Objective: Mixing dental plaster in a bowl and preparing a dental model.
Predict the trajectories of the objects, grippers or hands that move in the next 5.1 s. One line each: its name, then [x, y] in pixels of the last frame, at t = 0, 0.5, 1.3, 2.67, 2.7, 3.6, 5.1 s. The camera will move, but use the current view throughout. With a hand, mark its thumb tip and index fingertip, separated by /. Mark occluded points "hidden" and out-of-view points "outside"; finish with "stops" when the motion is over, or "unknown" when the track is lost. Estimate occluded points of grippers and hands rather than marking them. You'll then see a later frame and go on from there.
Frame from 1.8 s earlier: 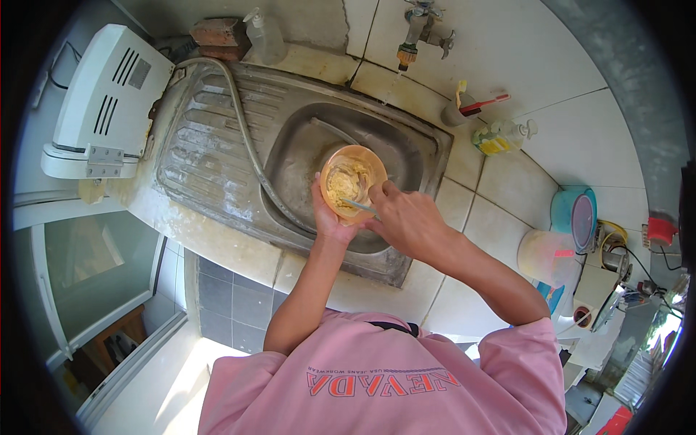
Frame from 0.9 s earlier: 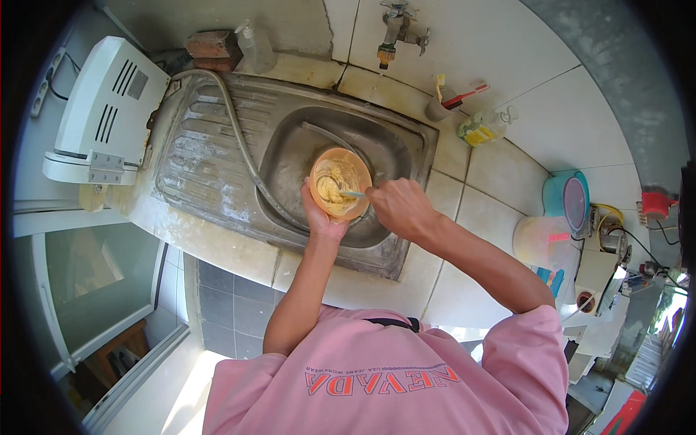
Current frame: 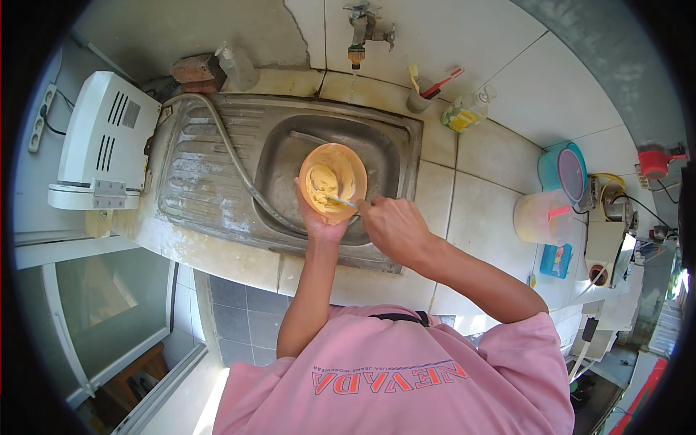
orange mixing bowl: [333, 181] [331, 187] [333, 192] [340, 199] [341, 200] [340, 200] [338, 176]
light blue spatula: [344, 202] [343, 201] [353, 191] [359, 212] [354, 200] [359, 205] [351, 203]
left hand: [295, 182]/[322, 165] [304, 178]/[326, 164] [301, 184]/[322, 166] [311, 185]/[332, 174] [310, 186]/[332, 175] [317, 184]/[338, 177] [304, 173]/[324, 156]
right hand: [374, 214]/[373, 205] [376, 207]/[371, 199] [379, 202]/[370, 191] [390, 206]/[377, 196] [389, 205]/[376, 196] [379, 204]/[362, 194] [373, 192]/[373, 198]

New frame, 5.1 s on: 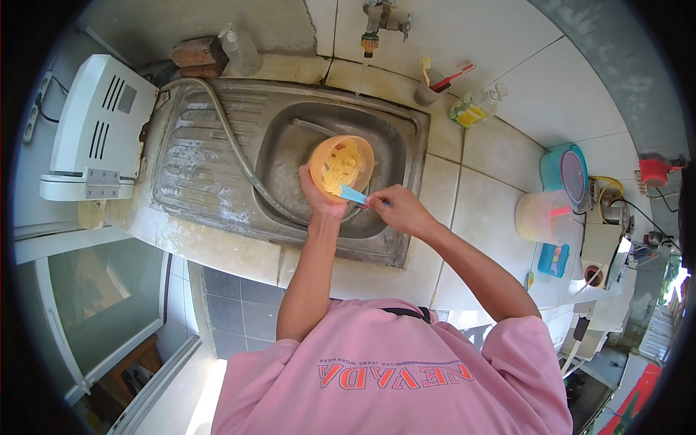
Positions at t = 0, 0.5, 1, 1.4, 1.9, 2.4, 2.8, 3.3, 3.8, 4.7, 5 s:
orange mixing bowl: [341, 167] [341, 167] [321, 162] [307, 164] [311, 165] [319, 171] [314, 179] [331, 182] [338, 184] [338, 182] [344, 179]
light blue spatula: [355, 196] [369, 160] [357, 178] [345, 180] [350, 181] [332, 178] [343, 176] [342, 190] [348, 192] [363, 196] [370, 178]
left hand: [306, 164]/[327, 147] [310, 162]/[326, 149] [292, 164]/[308, 146] [277, 167]/[293, 147] [279, 165]/[296, 148] [288, 169]/[304, 152] [277, 177]/[297, 156] [301, 176]/[322, 162] [302, 178]/[322, 159] [306, 176]/[326, 161] [309, 175]/[326, 161]
right hand: [378, 185]/[377, 191] [376, 182]/[377, 186] [365, 143]/[371, 149] [369, 90]/[367, 88] [339, 153]/[340, 146] [368, 179]/[351, 167] [359, 184]/[355, 176] [368, 194]/[351, 183] [385, 194]/[382, 187] [382, 192]/[383, 195] [385, 186]/[385, 192]

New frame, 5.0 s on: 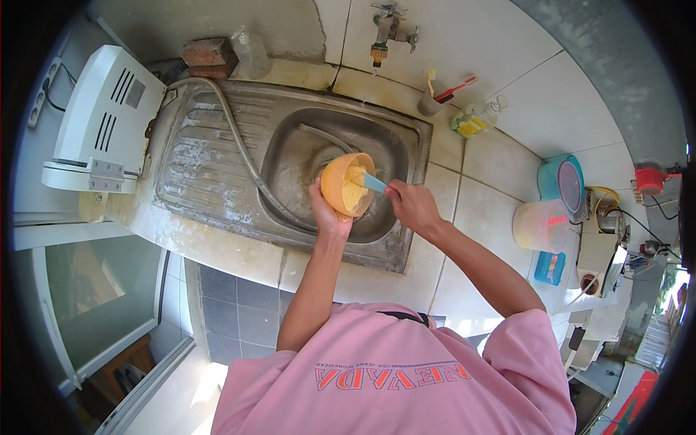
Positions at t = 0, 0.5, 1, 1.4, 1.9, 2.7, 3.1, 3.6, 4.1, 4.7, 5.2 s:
orange mixing bowl: [348, 184] [342, 188] [339, 188] [326, 189] [343, 182] [349, 189] [355, 185] [367, 197] [362, 181] [363, 179] [358, 188]
light blue spatula: [374, 184] [362, 209] [364, 183] [345, 200] [373, 172] [356, 216] [385, 189] [395, 158] [394, 170] [391, 199] [381, 186]
left hand: [315, 179]/[332, 166] [312, 183]/[329, 169] [307, 184]/[324, 169] [295, 177]/[319, 156] [312, 177]/[329, 164] [317, 175]/[335, 166] [318, 168]/[344, 161] [343, 164]/[373, 172] [327, 164]/[356, 154] [326, 167]/[352, 153] [321, 175]/[349, 163]
right hand: [388, 192]/[388, 198] [384, 191]/[385, 195] [372, 199]/[374, 208] [357, 199]/[363, 209] [378, 191]/[384, 201] [378, 205]/[377, 203] [407, 200]/[398, 183] [425, 155]/[432, 157] [419, 200]/[406, 173] [408, 212]/[403, 211] [388, 206]/[388, 210]

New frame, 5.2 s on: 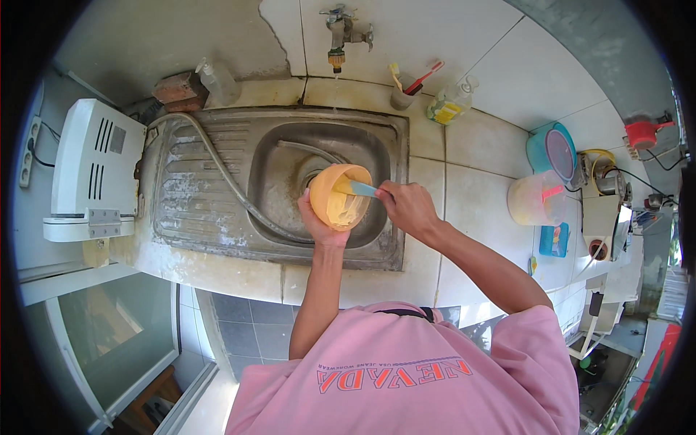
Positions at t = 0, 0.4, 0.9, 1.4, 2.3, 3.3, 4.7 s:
light blue spatula: [363, 189] [368, 190] [362, 228] [375, 185] [361, 222] [360, 179] [358, 217]
left hand: [303, 188]/[327, 172] [306, 193]/[327, 178] [317, 194]/[333, 185] [313, 185]/[331, 175] [313, 187]/[332, 177] [302, 184]/[324, 176] [310, 179]/[334, 165]
right hand: [373, 207]/[374, 211] [377, 208]/[380, 212] [387, 203]/[394, 211] [388, 193]/[396, 201] [382, 214]/[387, 224] [379, 183]/[386, 180] [378, 202]/[385, 210]

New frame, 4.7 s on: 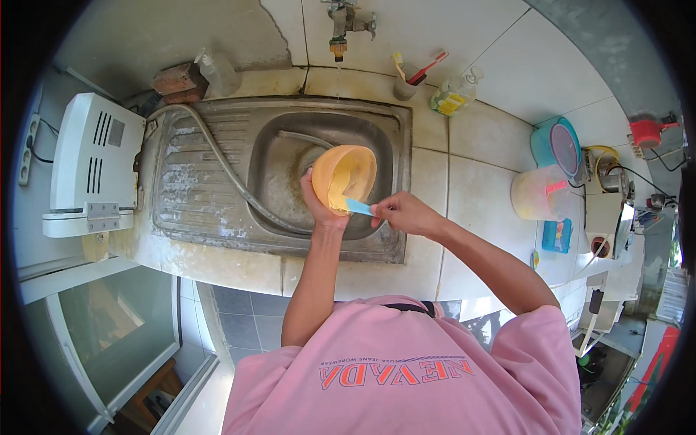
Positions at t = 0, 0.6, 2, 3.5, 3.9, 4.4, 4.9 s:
orange mixing bowl: [344, 178] [359, 185] [362, 190] [508, 263] [527, 261] [549, 265] [549, 270]
light blue spatula: [360, 208] [371, 214] [379, 217] [522, 298] [544, 292] [554, 294] [553, 290]
left hand: [310, 169]/[335, 154] [326, 173]/[349, 164] [332, 171]/[359, 163] [500, 243]/[512, 243] [518, 248]/[528, 242] [544, 245]/[552, 242] [545, 250]/[552, 248]
right hand: [380, 192]/[388, 200] [389, 209]/[396, 214] [407, 221]/[403, 224] [529, 308]/[527, 300] [546, 306]/[542, 297] [556, 310]/[560, 298] [556, 303]/[553, 295]

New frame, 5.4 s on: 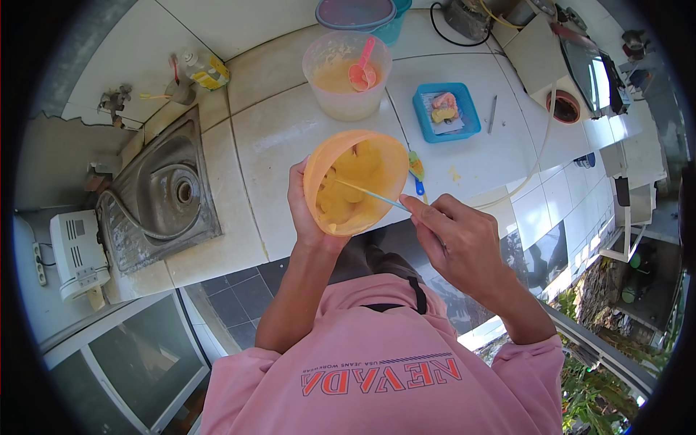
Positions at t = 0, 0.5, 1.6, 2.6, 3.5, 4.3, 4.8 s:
orange mixing bowl: [355, 182] [345, 176] [351, 179] [313, 232] [325, 214] [321, 224] [320, 231]
light blue spatula: [381, 198] [376, 222] [389, 233] [434, 178] [350, 237] [343, 248] [343, 254]
dental impression tray with blue handle: [416, 169] [416, 169] [416, 169] [416, 169] [409, 170] [415, 201] [412, 201]
left hand: [304, 161]/[336, 148] [304, 165]/[328, 150] [299, 160]/[327, 144] [280, 220]/[300, 209] [308, 208]/[337, 196] [305, 216]/[334, 204] [302, 221]/[333, 210]
right hand: [421, 225]/[410, 199] [405, 244]/[395, 229] [421, 241]/[404, 236] [447, 193]/[446, 179] [413, 188]/[423, 187] [418, 217]/[411, 218] [417, 217]/[409, 218]

